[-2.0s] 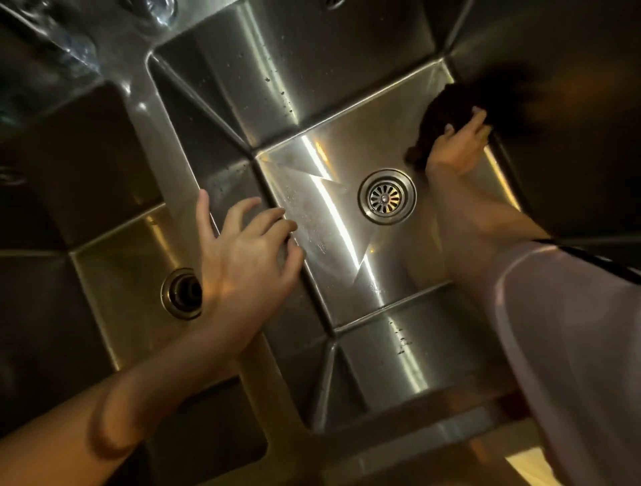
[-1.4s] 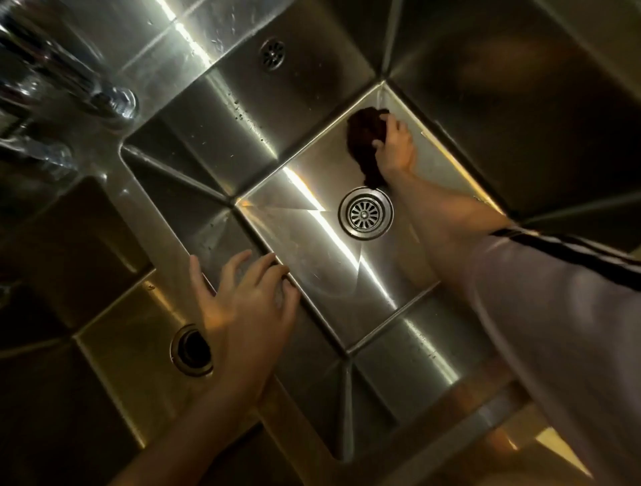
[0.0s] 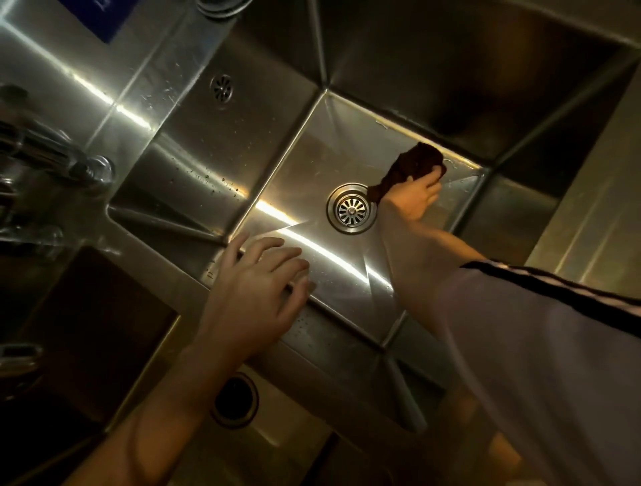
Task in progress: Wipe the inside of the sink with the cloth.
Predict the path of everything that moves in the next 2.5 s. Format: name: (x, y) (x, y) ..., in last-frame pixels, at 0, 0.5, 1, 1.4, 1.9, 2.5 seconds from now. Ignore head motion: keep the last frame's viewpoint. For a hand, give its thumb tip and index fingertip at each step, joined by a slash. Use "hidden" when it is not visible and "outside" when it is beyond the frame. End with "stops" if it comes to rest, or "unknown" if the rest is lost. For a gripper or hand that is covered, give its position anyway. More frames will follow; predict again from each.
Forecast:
dark brown cloth: (411, 168) (370, 136) (427, 173) (376, 141) (403, 158) (402, 164)
right hand: (411, 178)/(437, 167) (380, 138)/(385, 113) (433, 185)/(459, 174) (382, 146)/(397, 124) (414, 166)/(438, 151) (416, 176)/(429, 146)

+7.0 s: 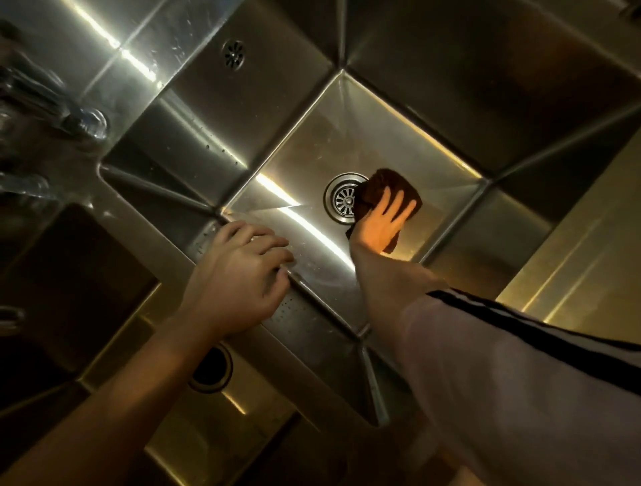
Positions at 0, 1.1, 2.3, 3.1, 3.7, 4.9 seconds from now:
dark brown cloth: (386, 198) (281, 169) (214, 193) (155, 160) (234, 193) (265, 173)
left hand: (287, 270)/(290, 262) (280, 259)/(283, 256) (278, 260)/(281, 262) (274, 263)/(279, 263) (291, 260)/(283, 261) (275, 264)/(280, 259)
right hand: (380, 211)/(394, 186) (289, 187)/(283, 155) (213, 191)/(212, 176) (163, 163)/(161, 138) (252, 199)/(241, 190) (277, 171)/(270, 156)

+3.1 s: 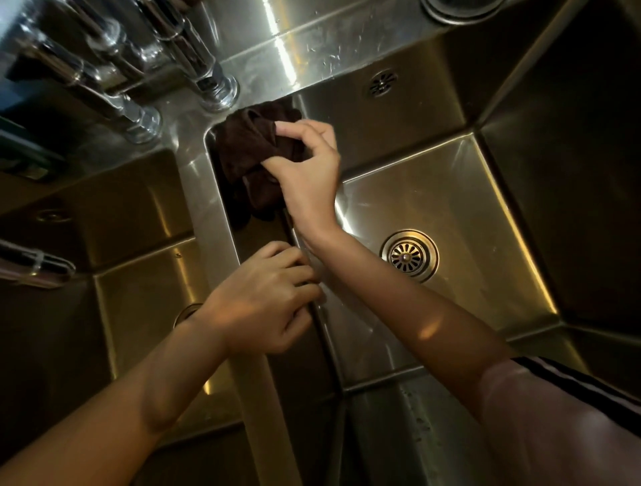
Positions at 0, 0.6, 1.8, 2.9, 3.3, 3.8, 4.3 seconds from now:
dark brown cloth: (258, 150) (306, 197) (343, 193) (341, 130) (357, 180) (382, 129) (389, 160)
left hand: (311, 306)/(314, 302) (328, 313)/(318, 301) (311, 307)/(317, 298) (306, 307)/(319, 299) (311, 303)/(319, 294) (316, 302)/(317, 291) (319, 305)/(319, 293)
right hand: (263, 156)/(275, 134) (319, 211)/(314, 198) (355, 197)/(357, 180) (343, 119)/(352, 116) (354, 175)/(363, 173) (385, 113)/(393, 111) (389, 152)/(398, 148)

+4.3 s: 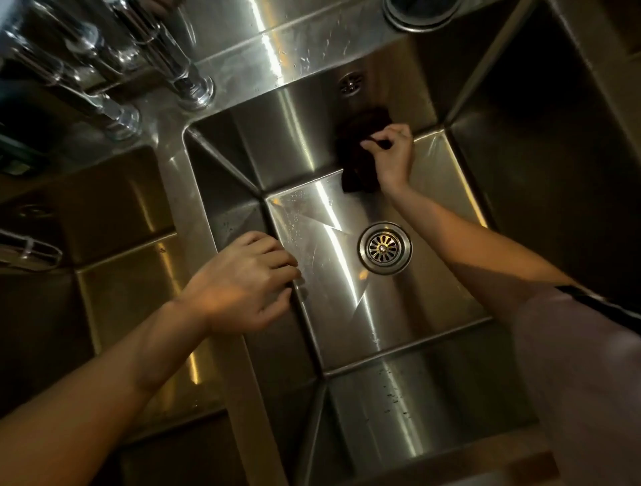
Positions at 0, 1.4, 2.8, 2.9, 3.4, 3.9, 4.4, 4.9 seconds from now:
dark brown cloth: (363, 155) (384, 154) (426, 120) (437, 98) (430, 129) (443, 112) (468, 67) (414, 144)
left hand: (292, 289)/(295, 279) (292, 290)/(290, 280) (293, 297)/(288, 286) (292, 296)/(287, 286) (293, 299)/(288, 291) (294, 301)/(292, 291) (294, 297)/(289, 292) (292, 299)/(285, 290)
right hand: (363, 147)/(371, 144) (382, 148)/(389, 146) (430, 108)/(436, 108) (444, 90)/(451, 89) (435, 120)/(440, 118) (465, 101)/(469, 96) (487, 60)/(492, 53) (417, 137)/(422, 132)

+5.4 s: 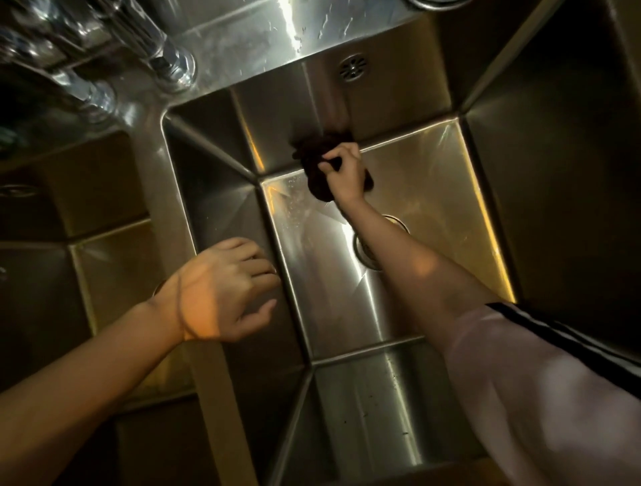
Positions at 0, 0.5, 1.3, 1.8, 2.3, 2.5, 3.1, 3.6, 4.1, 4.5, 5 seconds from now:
dark brown cloth: (327, 168) (269, 189) (265, 196) (261, 200) (248, 213) (274, 225) (212, 229) (275, 238) (223, 240) (261, 218) (252, 205)
left hand: (278, 300)/(271, 291) (280, 297)/(272, 289) (280, 294)/(270, 291) (282, 297)/(272, 292) (281, 329)/(269, 319) (275, 350)/(270, 337) (275, 348)/(275, 339) (278, 345)/(274, 342) (278, 349)/(275, 339) (280, 347)/(277, 342) (278, 348)/(277, 345)
right hand: (323, 170)/(326, 163) (267, 188)/(265, 183) (268, 203)/(263, 193) (261, 200)/(250, 192) (253, 208)/(243, 199) (276, 219)/(265, 213) (232, 227)/(215, 224) (281, 236)/(272, 231) (234, 237)/(216, 230) (256, 201)/(247, 195) (243, 188)/(233, 181)

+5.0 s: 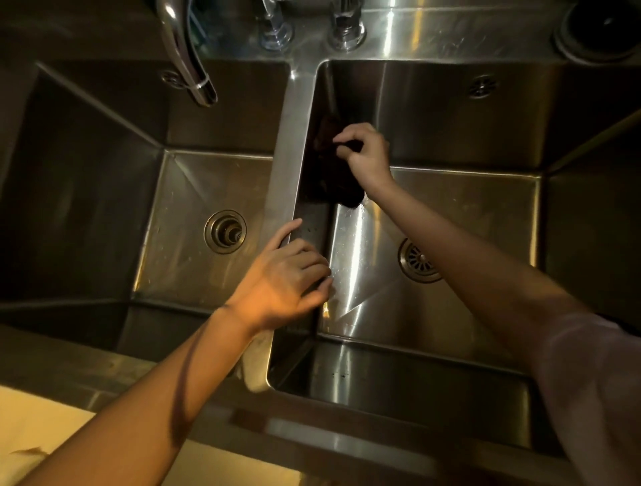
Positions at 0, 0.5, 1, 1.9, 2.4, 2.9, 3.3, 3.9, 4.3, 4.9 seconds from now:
dark brown cloth: (340, 168) (341, 165) (342, 197) (334, 231) (315, 243) (332, 243) (326, 255) (323, 287) (323, 301) (321, 322)
left hand: (331, 272)/(324, 276) (329, 275)/(323, 276) (334, 275)/(324, 276) (315, 296)/(309, 293) (319, 321)/(315, 316) (304, 359)/(301, 346) (297, 358)/(296, 346) (285, 374)/(280, 349) (285, 374)/(269, 344) (292, 381)/(261, 329)
right hand: (340, 151)/(336, 142) (342, 148)/(339, 142) (342, 192)/(337, 183) (338, 224)/(334, 217) (322, 242)/(314, 233) (338, 229)/(333, 222) (327, 250)/(322, 241) (327, 288)/(323, 283) (322, 299)/(315, 291) (323, 323)/(318, 315)

